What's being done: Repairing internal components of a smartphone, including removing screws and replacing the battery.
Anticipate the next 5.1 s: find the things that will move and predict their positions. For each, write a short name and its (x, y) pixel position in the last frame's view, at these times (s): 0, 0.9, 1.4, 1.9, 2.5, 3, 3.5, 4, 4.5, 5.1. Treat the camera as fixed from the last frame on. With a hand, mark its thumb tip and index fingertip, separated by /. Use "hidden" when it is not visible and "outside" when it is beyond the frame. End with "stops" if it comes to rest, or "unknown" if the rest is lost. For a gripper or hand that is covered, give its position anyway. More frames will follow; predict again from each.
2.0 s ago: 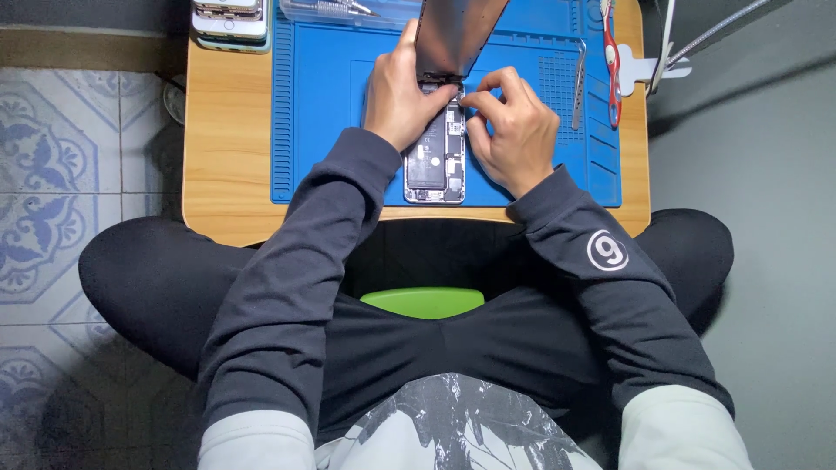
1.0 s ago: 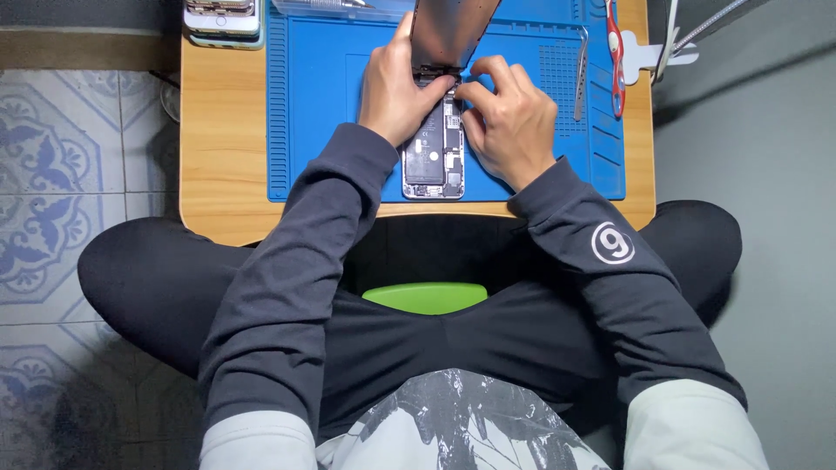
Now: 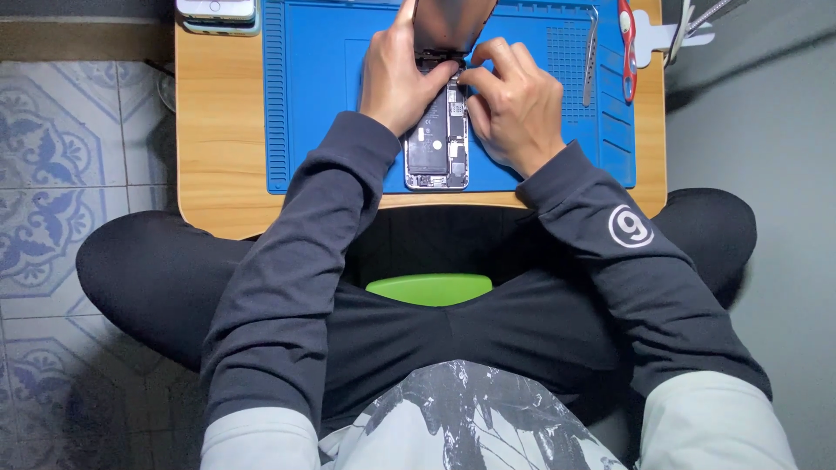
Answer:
left hand: (454, 61)/outside (457, 60)/outside (456, 60)/outside (457, 62)/outside (455, 60)/outside (454, 59)/outside (455, 59)/outside (457, 56)/outside (455, 59)/outside (435, 54)/(439, 25)
right hand: (483, 83)/(470, 81) (481, 83)/(469, 78) (479, 84)/(472, 82) (477, 85)/(467, 83) (481, 85)/(471, 82) (478, 85)/(468, 78) (471, 93)/(462, 86) (452, 103)/(459, 74) (454, 107)/(457, 75) (486, 69)/outside

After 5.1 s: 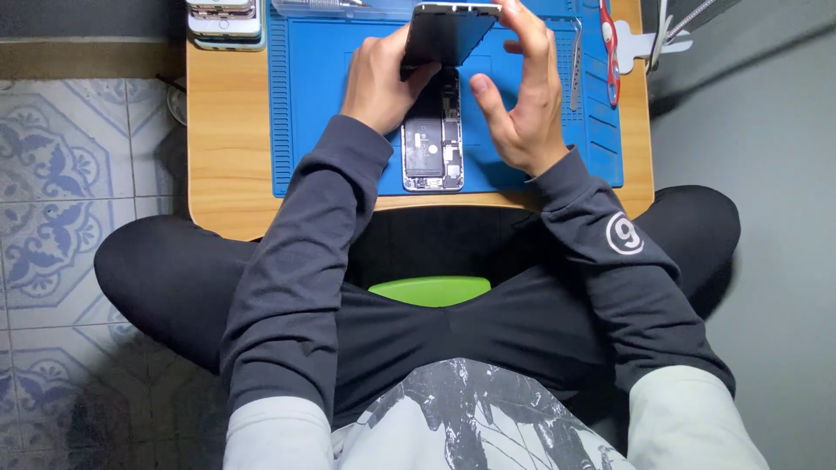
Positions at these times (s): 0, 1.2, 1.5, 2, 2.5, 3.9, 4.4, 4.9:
large white smartphone: (432, 128) (431, 125) (431, 125) (429, 127) (429, 126) (455, 105) (468, 86) (466, 110)
left hand: (431, 64)/(434, 38) (429, 88)/(440, 73) (394, 65)/(419, 63) (418, 89)/(421, 72) (420, 90)/(420, 75) (463, 147)/(463, 86) (435, 90)/(440, 63) (475, 116)/(478, 107)
right hand: (478, 76)/(507, 12) (455, 139)/(440, 125) (448, 160)/(434, 144) (437, 188)/(428, 163) (443, 190)/(432, 164) (490, 130)/(490, 109) (499, 105)/(506, 47) (484, 118)/(480, 111)

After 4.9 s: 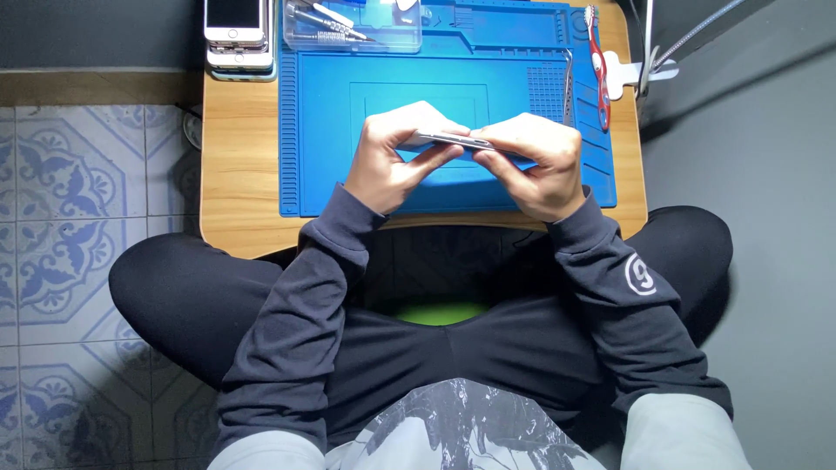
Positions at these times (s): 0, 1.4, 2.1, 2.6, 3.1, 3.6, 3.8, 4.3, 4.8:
large white smartphone: (460, 140) (431, 134) (438, 136) (436, 139) (416, 138) (421, 139) (412, 136) (267, 120) (214, 152)
left hand: (469, 145)/(470, 138) (393, 92)/(396, 86) (400, 95)/(398, 80) (401, 92)/(386, 72) (394, 89)/(375, 58) (394, 92)/(378, 56) (421, 110)/(386, 76) (275, 87)/(238, 51) (243, 122)/(175, 97)
right hand: (478, 146)/(473, 140) (493, 152)/(498, 183) (473, 165)/(470, 191) (473, 167)/(481, 194) (433, 191)/(439, 164) (429, 189)/(439, 174) (437, 176)/(440, 160) (445, 162)/(457, 138) (451, 158)/(461, 142)

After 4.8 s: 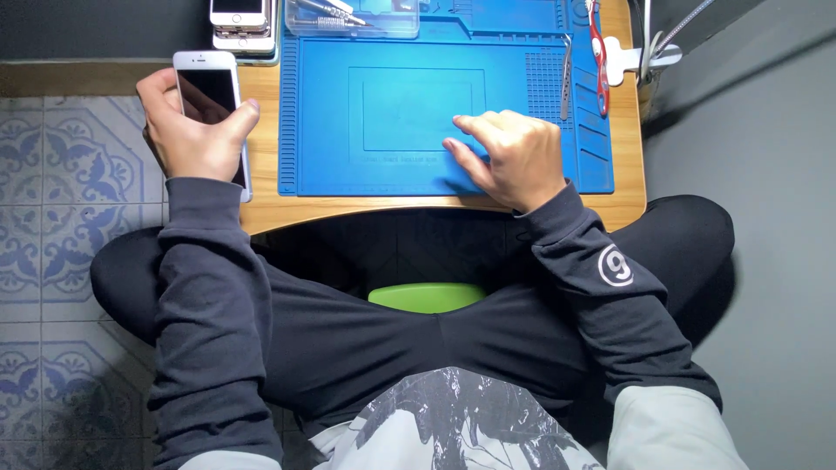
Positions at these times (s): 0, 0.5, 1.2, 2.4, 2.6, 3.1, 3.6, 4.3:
large white smartphone: (212, 120) (237, 116) (248, 122) stops
white smartphone with cracked screen: (243, 43) (243, 43) (243, 43) hidden hidden (253, 11) (382, 53) (460, 116)
white smartphone with gold home button: (239, 10) (239, 10) (239, 10) outside outside outside outside outside
left hand: (247, 104)/(184, 78) (275, 105)/(207, 83) (272, 87)/(236, 85) (276, 32)/outside (271, 23)/outside (245, 19)/outside (369, 59)/(329, 13) (253, 31)/outside
right hand: (446, 139)/(457, 124) (449, 139)/(460, 126) (445, 140)/(457, 129) (457, 134)/(466, 126) (457, 135)/(467, 125) (458, 135)/(465, 127) (462, 120)/(439, 113) (465, 121)/(461, 126)

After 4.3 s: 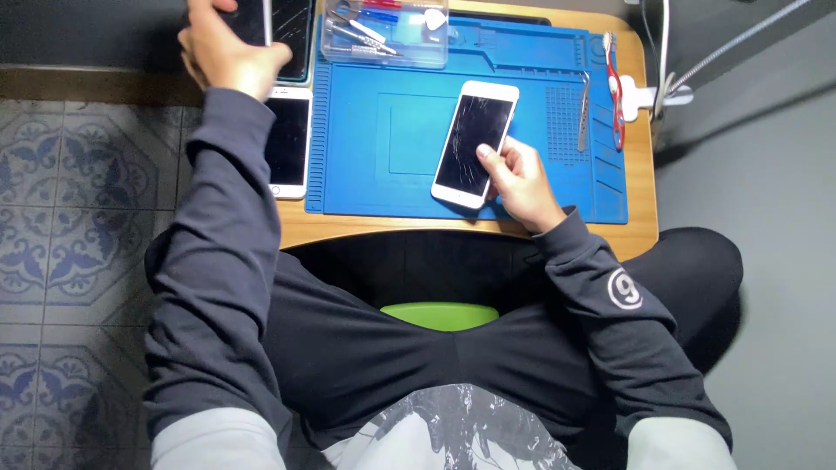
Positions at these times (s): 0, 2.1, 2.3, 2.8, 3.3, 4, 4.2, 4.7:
white smartphone with cracked screen: (475, 144) (459, 145) (466, 163) (470, 146) (464, 138) (460, 115) (470, 108) (468, 104)
white smartphone with gold home button: (246, 22) (279, 32) stops
white plastic opening pick: (435, 18) (435, 18) (435, 18) (435, 18) (429, 24) (476, 57) (489, 69) (480, 70)
left hand: (279, 55)/(237, 18) (456, 183)/(476, 100) (477, 199)/(501, 129) (497, 184)/(489, 116) (488, 167)/(472, 113) (498, 137)/(461, 85) (504, 120)/(469, 72) (497, 117)/(468, 73)
right hand: (480, 149)/(475, 153) (499, 123)/(495, 114) (501, 121)/(499, 120) (471, 36)/(463, 48) (421, 26)/(435, 8) (469, 53)/(480, 40) (486, 70)/(495, 56) (474, 81)/(478, 77)

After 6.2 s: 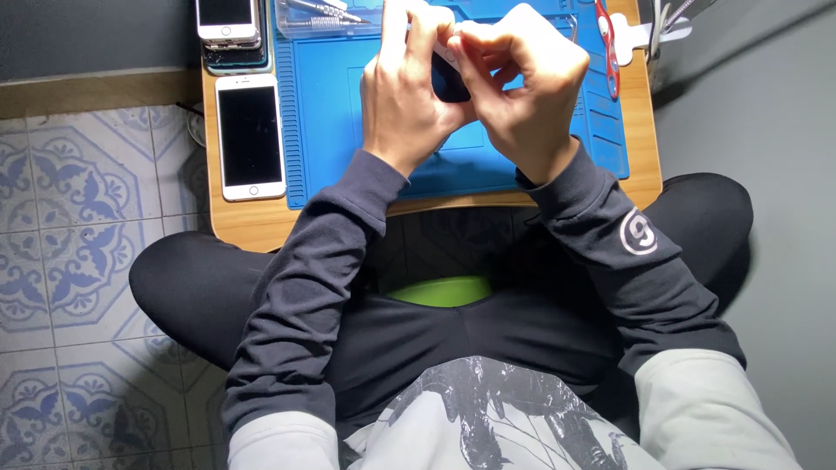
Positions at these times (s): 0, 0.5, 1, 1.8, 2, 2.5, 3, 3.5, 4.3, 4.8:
white smartphone with cracked screen: (448, 76) (451, 75) (453, 79) (464, 80) (465, 82) (468, 84) (464, 81) (470, 78) (472, 83) (475, 83)
white plastic opening pick: (456, 31) (462, 32) (459, 44) (477, 35) stops
left hand: (492, 73)/(447, 38) (481, 78)/(452, 33) (482, 93)/(451, 40) (509, 93)/(463, 39) (496, 93)/(463, 39) (500, 100)/(459, 37) (503, 104)/(452, 42) (504, 104)/(454, 36) (499, 105)/(455, 42) (497, 109)/(458, 36)
right hand: (454, 39)/(466, 41) (453, 48)/(472, 48) (451, 56)/(478, 67) (467, 45)/(490, 46) (462, 50)/(488, 56) (465, 43)/(488, 47) (464, 46)/(489, 47) (474, 39)/(493, 42) (470, 49)/(496, 38) (468, 48)/(488, 40)

